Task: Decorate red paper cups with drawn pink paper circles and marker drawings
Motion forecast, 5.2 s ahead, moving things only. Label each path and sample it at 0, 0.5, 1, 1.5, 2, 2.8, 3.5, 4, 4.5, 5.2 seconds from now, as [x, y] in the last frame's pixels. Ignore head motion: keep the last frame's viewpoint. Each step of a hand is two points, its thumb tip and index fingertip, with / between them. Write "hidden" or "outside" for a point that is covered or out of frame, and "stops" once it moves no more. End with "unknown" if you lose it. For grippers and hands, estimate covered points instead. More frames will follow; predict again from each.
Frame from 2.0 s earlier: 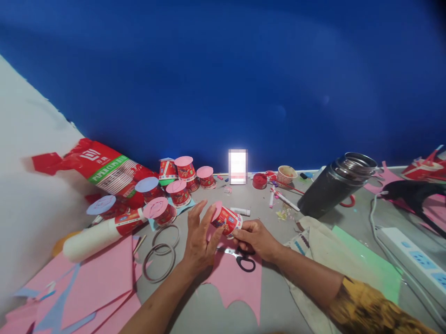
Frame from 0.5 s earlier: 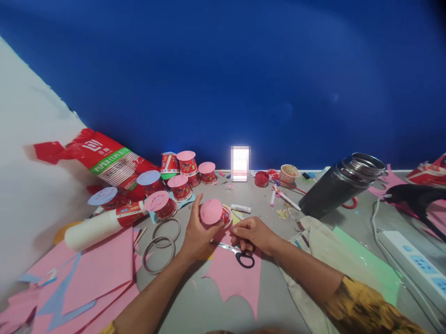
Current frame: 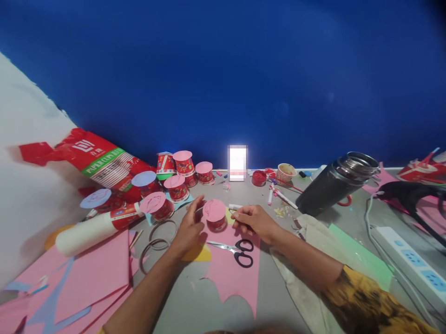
pink paper circle: [214, 211] [215, 210] [215, 212] [215, 211] [215, 211] [215, 210] [218, 211] [209, 200] [194, 201] [207, 214]
white glue stick: [236, 207] hidden hidden hidden hidden hidden [236, 206] [238, 198] [215, 204] [217, 206]
left hand: [204, 224]/[203, 197] [206, 194]/[202, 209] [211, 198]/[206, 209] [211, 197]/[206, 209] [212, 199]/[206, 210] [207, 200]/[206, 197] [223, 219]/[221, 196] [205, 200]/[211, 192] [193, 195]/[197, 186] [202, 205]/[204, 191]
right hand: [229, 216]/[235, 225] [219, 205]/[227, 217] [219, 206]/[226, 215] [219, 203]/[226, 213] [219, 204]/[227, 213] [226, 199]/[231, 210] [243, 204]/[244, 205] [240, 202]/[241, 201] [215, 209]/[212, 209] [217, 209]/[219, 209]

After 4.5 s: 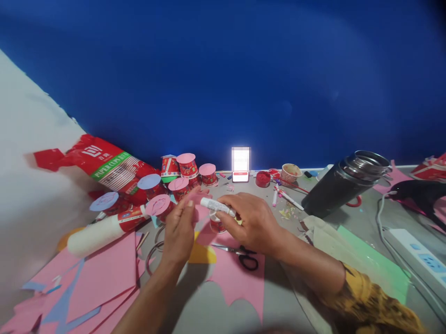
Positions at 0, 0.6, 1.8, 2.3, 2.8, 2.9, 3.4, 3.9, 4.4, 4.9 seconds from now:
pink paper circle: [198, 203] [211, 217] [206, 214] [206, 214] [197, 213] [198, 212] [188, 212] [206, 227] stops
white glue stick: [218, 207] [220, 209] [222, 217] [227, 219] [229, 185] [228, 186] [237, 192] [234, 197] [223, 194] [211, 193]
left hand: [197, 198]/[201, 188] [206, 207]/[208, 193] [202, 207]/[200, 190] [203, 205]/[200, 192] [197, 210]/[197, 200] [197, 210]/[195, 205] [194, 207]/[192, 195] [217, 223]/[219, 218] stops
right hand: [218, 212]/[216, 211] [220, 212]/[223, 211] [216, 221]/[216, 222] [226, 223]/[222, 222] [233, 194]/[226, 186] [234, 193]/[225, 185] [229, 194]/[233, 191] [227, 198]/[230, 201] [216, 197]/[218, 196] [209, 195]/[212, 194]

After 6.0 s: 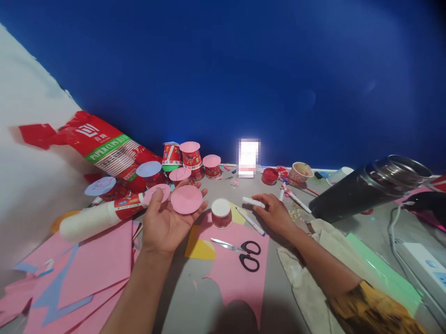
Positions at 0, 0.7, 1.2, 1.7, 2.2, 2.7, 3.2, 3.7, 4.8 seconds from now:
pink paper circle: [187, 199] [202, 190] [224, 207] stops
left hand: [163, 186]/[185, 180] [204, 191]/[208, 182] [232, 207]/[233, 198] [206, 196]/[203, 193] [217, 203]/[209, 216] [219, 205]/[210, 216] [218, 204]/[209, 214] [215, 203]/[213, 196] [219, 209]/[216, 202]
right hand: [256, 207]/[251, 200] [233, 216]/[232, 197] [240, 212]/[238, 204] [237, 205]/[236, 204] [225, 208]/[236, 215] [226, 209]/[236, 215] [229, 204]/[237, 210] [225, 208]/[222, 198] [226, 210]/[223, 197]

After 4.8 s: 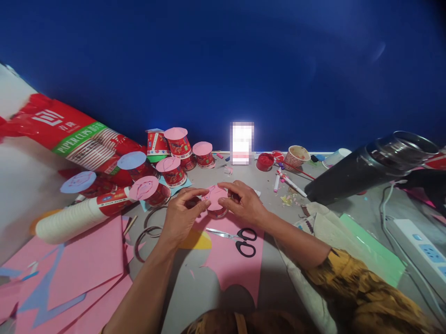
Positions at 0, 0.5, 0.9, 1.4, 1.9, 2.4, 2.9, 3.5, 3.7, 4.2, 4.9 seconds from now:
short red paper cup: [217, 210] [217, 210] [217, 210] [217, 210] [217, 210] [216, 210] [214, 207] [213, 209] [213, 209] [206, 202] [205, 202]
pink paper circle: [215, 198] [215, 198] [214, 198] [214, 198] [213, 198] [214, 197] [211, 194] [210, 197] [211, 196] [203, 190] [203, 191]
left hand: [212, 200]/[209, 193] [211, 198]/[210, 188] [213, 199]/[213, 189] [214, 200]/[213, 187] [212, 202]/[210, 189] [217, 211]/[207, 182] [212, 210]/[205, 177] [215, 209]/[205, 177] [215, 208]/[206, 177] [211, 201]/[193, 173] [203, 195]/[200, 180]
right hand: [219, 200]/[216, 187] [218, 203]/[216, 188] [217, 204]/[214, 188] [218, 204]/[216, 187] [217, 205]/[215, 189] [219, 202]/[217, 187] [233, 187]/[228, 185] [219, 202]/[214, 190] [219, 203]/[215, 189] [232, 191]/[229, 186] [232, 195]/[228, 190]

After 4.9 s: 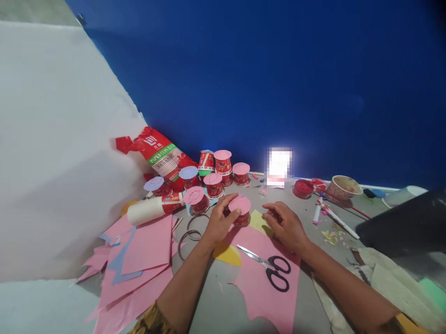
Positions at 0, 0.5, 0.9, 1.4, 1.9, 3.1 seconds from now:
short red paper cup: [240, 216] [241, 216] [236, 205] [236, 191] [234, 188] [234, 188]
pink paper circle: [240, 205] [240, 204] [235, 194] [236, 182] stops
left hand: [240, 209]/[237, 195] [246, 216]/[231, 189] [240, 204]/[228, 183] [242, 197]/[230, 175] [241, 210]/[244, 200] [251, 218]/[248, 230]
right hand: [266, 215]/[262, 209] [265, 216]/[262, 210] [266, 216]/[261, 211] [264, 217]/[258, 212] [263, 219]/[258, 216] [262, 213]/[271, 223]

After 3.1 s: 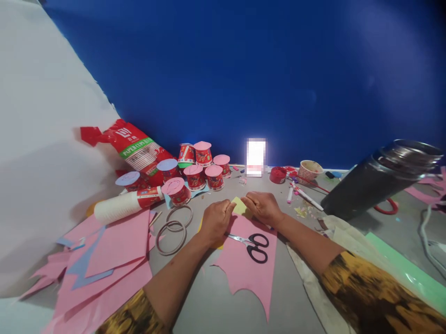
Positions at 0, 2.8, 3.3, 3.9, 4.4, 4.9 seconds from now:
red paper cup with white rim: hidden hidden hidden [242, 228] [281, 221] [267, 233]
right hand: [241, 198]/[250, 209] [282, 220]/[288, 229] [282, 219]/[288, 229] [279, 222]/[277, 211] [282, 227]/[279, 208] [271, 256]/[267, 219]

